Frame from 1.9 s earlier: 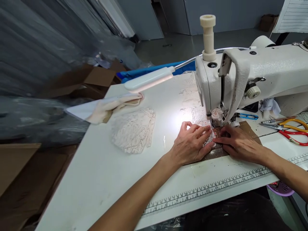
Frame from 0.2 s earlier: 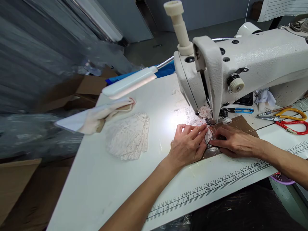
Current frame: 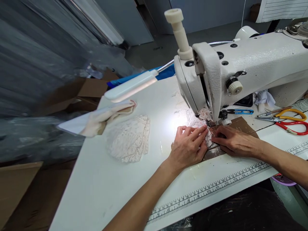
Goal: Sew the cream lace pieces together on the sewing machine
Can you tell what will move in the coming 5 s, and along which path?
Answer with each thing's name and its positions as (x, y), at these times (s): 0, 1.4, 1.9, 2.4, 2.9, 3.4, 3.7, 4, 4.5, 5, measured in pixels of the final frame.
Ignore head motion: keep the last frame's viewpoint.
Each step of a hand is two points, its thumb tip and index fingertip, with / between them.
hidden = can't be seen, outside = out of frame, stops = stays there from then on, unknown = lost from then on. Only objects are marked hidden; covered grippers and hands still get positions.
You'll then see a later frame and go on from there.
left hand: (205, 139)/(211, 131) (206, 142)/(209, 144) (207, 141)/(210, 143) (208, 142)/(208, 140) (209, 140)/(209, 131) stops
right hand: (219, 142)/(212, 142) (220, 142)/(211, 141) (220, 142)/(212, 142) (221, 143)/(209, 142) (221, 142)/(209, 142) (219, 143)/(210, 142) (220, 141)/(209, 140) (219, 140)/(209, 140) (221, 135)/(215, 134) (219, 137)/(211, 136)

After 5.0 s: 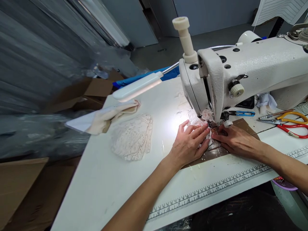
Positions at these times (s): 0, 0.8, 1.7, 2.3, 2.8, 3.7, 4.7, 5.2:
right hand: (220, 138)/(212, 137) (220, 139)/(210, 138) (219, 141)/(208, 139) (220, 139)/(210, 137) (219, 136)/(208, 132) (223, 133)/(216, 129) (220, 141)/(210, 138) (239, 113)/(235, 110)

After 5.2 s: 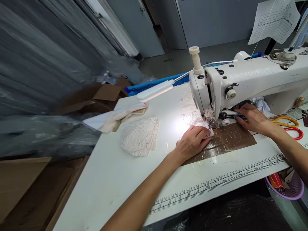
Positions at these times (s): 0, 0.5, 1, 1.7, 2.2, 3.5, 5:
cream lace piece: (200, 124) (196, 122) (192, 118) (191, 117) (197, 127) (198, 123) (195, 122)
blue thread snips: (239, 116) (240, 126) (214, 129) (211, 128) (235, 119) stops
left hand: (211, 137)/(210, 134) (209, 133)/(209, 131) (206, 129)/(204, 123) (206, 128)/(203, 119) (203, 132)/(202, 134) (205, 133)/(205, 135) (210, 141)/(209, 137)
right hand: (236, 117)/(233, 113) (233, 124)/(236, 128) (211, 127)/(215, 128) (205, 128)/(210, 125) (226, 128)/(228, 124) (217, 132)/(211, 131) (218, 136)/(211, 135)

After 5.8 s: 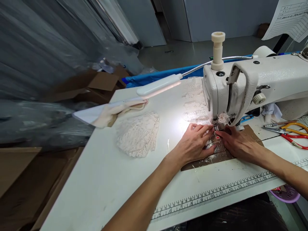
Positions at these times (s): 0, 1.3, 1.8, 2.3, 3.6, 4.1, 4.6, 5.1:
cream lace piece: (138, 134) (138, 134) (135, 141) (135, 142) (95, 159) (90, 179) stops
cream lace piece: hidden hidden hidden hidden (134, 144) (139, 144) (129, 146) (211, 169)
left hand: (215, 144)/(214, 133) (209, 119)/(210, 110) (139, 126)/(133, 117) (128, 128)/(134, 126) (76, 146)/(83, 152) (120, 132)/(121, 130) (115, 130)/(121, 130) (206, 173)/(213, 152)

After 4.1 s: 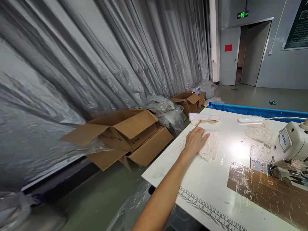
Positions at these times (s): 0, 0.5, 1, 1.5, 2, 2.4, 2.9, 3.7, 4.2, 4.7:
cream lace piece: (208, 145) (208, 144) (263, 202) (260, 214) (257, 186) (260, 185) (258, 185) (260, 182) (262, 184) (262, 185)
left hand: (207, 133)/(206, 132) (210, 131)/(210, 133) (262, 199)/(273, 186) (270, 197)/(254, 196) (264, 179)/(265, 176) (270, 189)/(270, 177) (270, 187)/(269, 188) (272, 191)/(272, 190) (270, 187)/(270, 190) (268, 186)/(271, 188)

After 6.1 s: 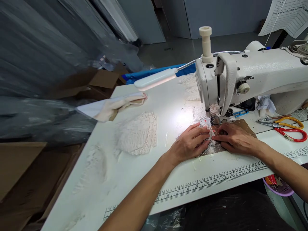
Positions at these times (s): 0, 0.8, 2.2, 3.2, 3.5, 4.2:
cream lace piece: (207, 138) (207, 136) (203, 128) (200, 120) (196, 116) (198, 117)
left hand: (209, 139)/(210, 139) (209, 137)/(210, 132) (208, 131)/(213, 128) (208, 129)/(212, 126) (208, 125)/(210, 122) (210, 128)/(212, 128)
right hand: (220, 140)/(211, 139) (220, 140)/(212, 140) (218, 136)/(210, 136) (218, 134)/(210, 134) (220, 133)/(209, 129) (224, 127)/(221, 128)

